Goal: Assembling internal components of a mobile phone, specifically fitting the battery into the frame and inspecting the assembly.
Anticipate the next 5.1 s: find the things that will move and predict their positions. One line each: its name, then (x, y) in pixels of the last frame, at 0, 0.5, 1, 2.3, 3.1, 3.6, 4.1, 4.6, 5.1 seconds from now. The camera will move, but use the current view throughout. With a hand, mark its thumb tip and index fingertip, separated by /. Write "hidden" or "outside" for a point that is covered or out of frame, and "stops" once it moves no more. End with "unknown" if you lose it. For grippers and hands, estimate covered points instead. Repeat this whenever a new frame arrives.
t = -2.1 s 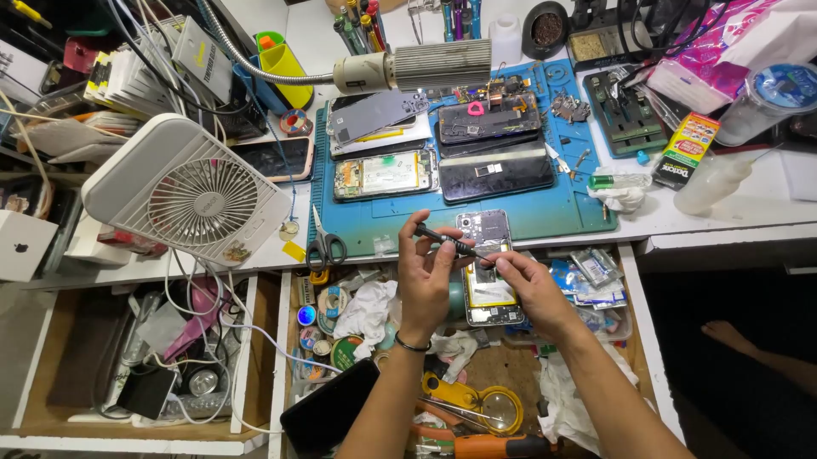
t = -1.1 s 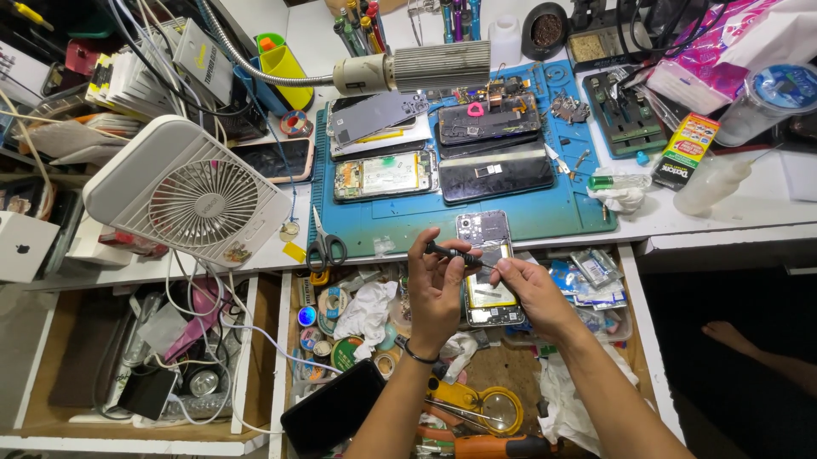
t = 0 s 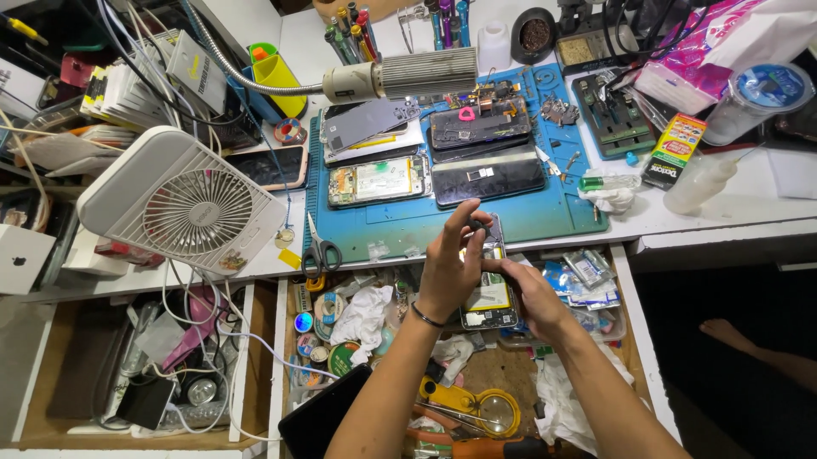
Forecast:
dark precision screwdriver: (477, 231) (483, 229) hidden (501, 225) (488, 237) (500, 225) (493, 221) stops
left hand: (481, 233)/(473, 200) (485, 233)/(484, 199) (502, 235)/(529, 208) (538, 241)/(523, 192) (512, 221)/(531, 193) (522, 239)/(526, 198) (517, 222)/(504, 187) stops

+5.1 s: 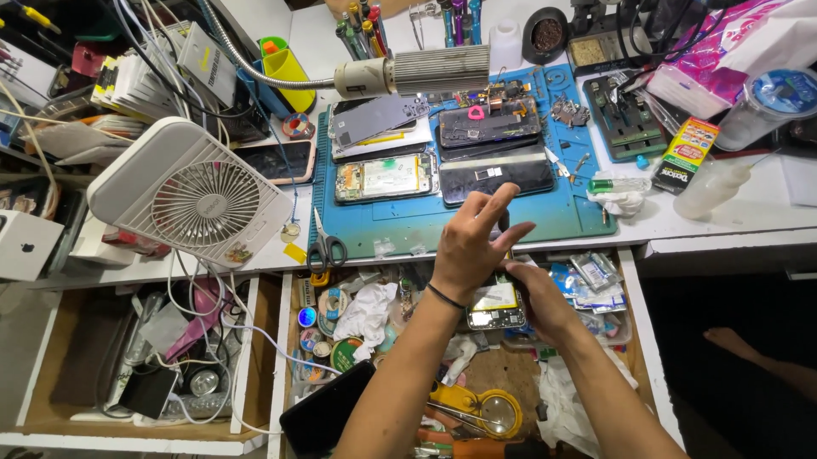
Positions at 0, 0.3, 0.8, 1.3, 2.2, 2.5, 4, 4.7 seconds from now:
dark precision screwdriver: (503, 223) (502, 221) (456, 197) (374, 220) (370, 219) (408, 241) (460, 270) (464, 271)
left hand: (528, 225)/(516, 189) (513, 218)/(517, 186) (462, 207)/(447, 167) (379, 224)/(349, 205) (369, 223)/(338, 201) (408, 246)/(377, 221) (461, 278)/(433, 248) (465, 278)/(439, 247)
right hand: (504, 270)/(485, 271) (506, 266)/(485, 266) (506, 267)/(481, 265) (508, 269)/(481, 264) (507, 270)/(480, 266) (500, 272)/(478, 263) (499, 265)/(497, 294) (495, 265)/(495, 296)

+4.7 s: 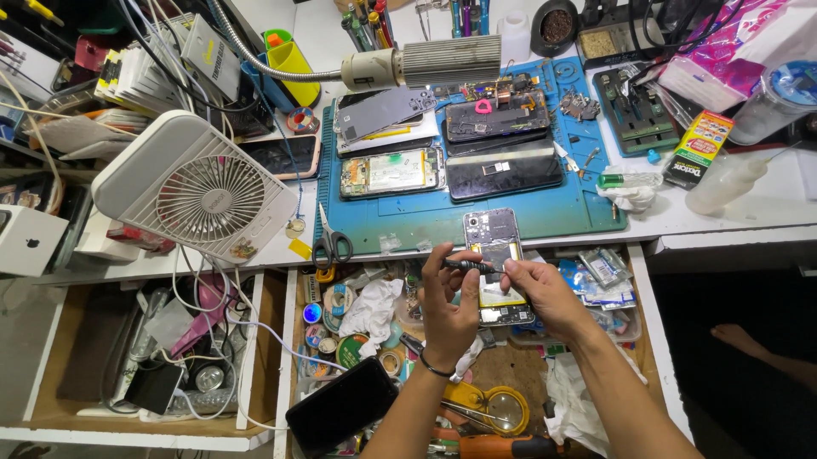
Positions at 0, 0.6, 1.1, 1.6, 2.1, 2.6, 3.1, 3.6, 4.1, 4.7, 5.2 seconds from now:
dark precision screwdriver: (472, 265) (441, 221) (480, 196) (482, 197) (489, 198) (483, 194) (483, 194) (486, 194) (495, 197) (502, 191) (499, 187)
left hand: (473, 272)/(446, 240) (444, 228)/(410, 196) (484, 202)/(480, 168) (486, 201)/(483, 166) (492, 201)/(497, 164) (487, 201)/(487, 164) (487, 202)/(485, 165) (489, 201)/(491, 162) (494, 202)/(508, 163) (511, 192)/(524, 158) (514, 179)/(509, 151)
right hand: (503, 259)/(503, 291) (529, 247)/(488, 270) (530, 247)/(488, 268) (531, 247)/(489, 268) (529, 249)/(487, 269) (530, 247)/(487, 264) (531, 245)/(484, 263) (529, 245)/(483, 263) (530, 249)/(487, 268) (529, 249)/(488, 268) (528, 249)/(490, 244)

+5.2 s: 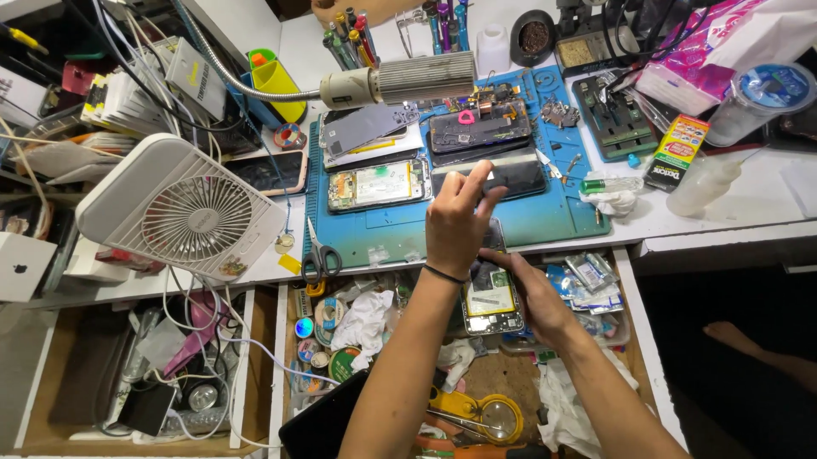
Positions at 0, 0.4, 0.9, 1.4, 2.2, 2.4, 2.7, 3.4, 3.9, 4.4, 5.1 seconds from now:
dark precision screwdriver: (481, 198) (489, 197) (484, 205) (480, 205) (452, 180) (373, 194) (364, 231) (391, 226) (390, 232) (391, 229) (393, 223)
left hand: (496, 189)/(489, 163) (500, 191)/(510, 162) (520, 207)/(498, 168) (501, 200)/(487, 171) (469, 191)/(459, 149) (391, 197)/(355, 160) (375, 233)/(348, 204) (402, 230)/(381, 208) (401, 235)/(375, 213) (404, 234)/(381, 213) (402, 225)/(381, 205)

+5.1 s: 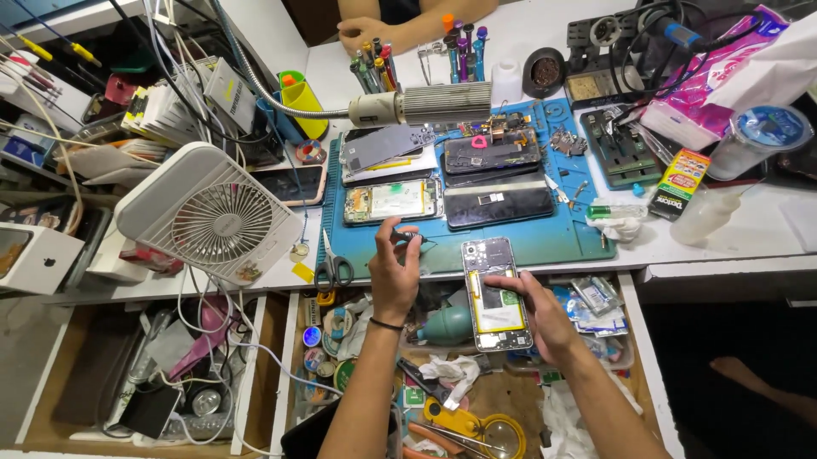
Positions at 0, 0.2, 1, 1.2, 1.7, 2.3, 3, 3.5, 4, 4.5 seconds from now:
dark precision screwdriver: (407, 237) (406, 236) (432, 238) (441, 242) (487, 293) (434, 259) (459, 301) (459, 302) (468, 297) (464, 294)
left hand: (416, 240)/(397, 219) (414, 238)/(395, 217) (432, 246)/(433, 239) (437, 247)/(431, 252) (495, 300)/(480, 305) (442, 264)/(442, 247) (465, 295)/(449, 292) (465, 295)/(446, 291) (473, 299)/(452, 286) (470, 294)/(449, 282)
right hand: (527, 273)/(490, 278) (526, 273)/(490, 278) (525, 276)/(489, 281) (520, 279)/(487, 284) (500, 297)/(490, 312) (501, 294)/(497, 313) (502, 293)/(504, 317) (501, 295)/(503, 317) (505, 292)/(508, 318) (523, 278)/(494, 303)

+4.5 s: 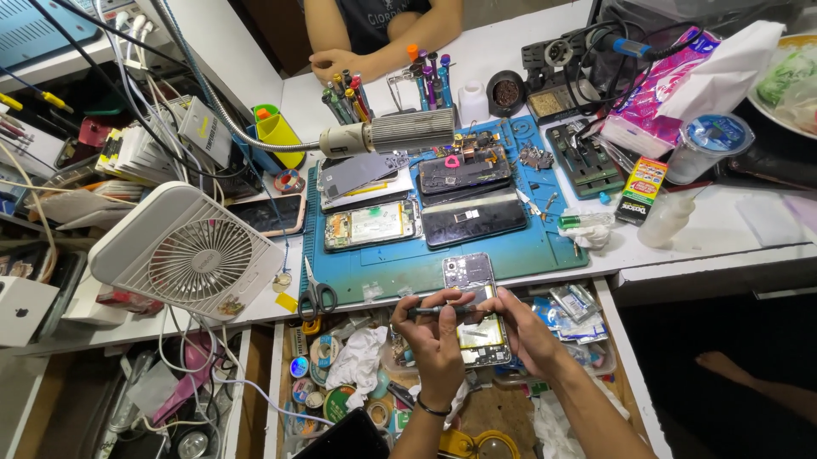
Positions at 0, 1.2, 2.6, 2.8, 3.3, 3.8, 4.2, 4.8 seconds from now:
dark precision screwdriver: (442, 310) (469, 246) (490, 241) (495, 232) (482, 237) stops
left hand: (448, 309)/(426, 299) (483, 245)/(477, 226) (513, 246)/(508, 212) (495, 235)/(506, 209) (513, 242)/(490, 206) (491, 231)/(483, 210) (509, 247)/(502, 214) (506, 244)/(495, 206)
right hand: (500, 289)/(475, 316) (495, 292)/(464, 300) stops

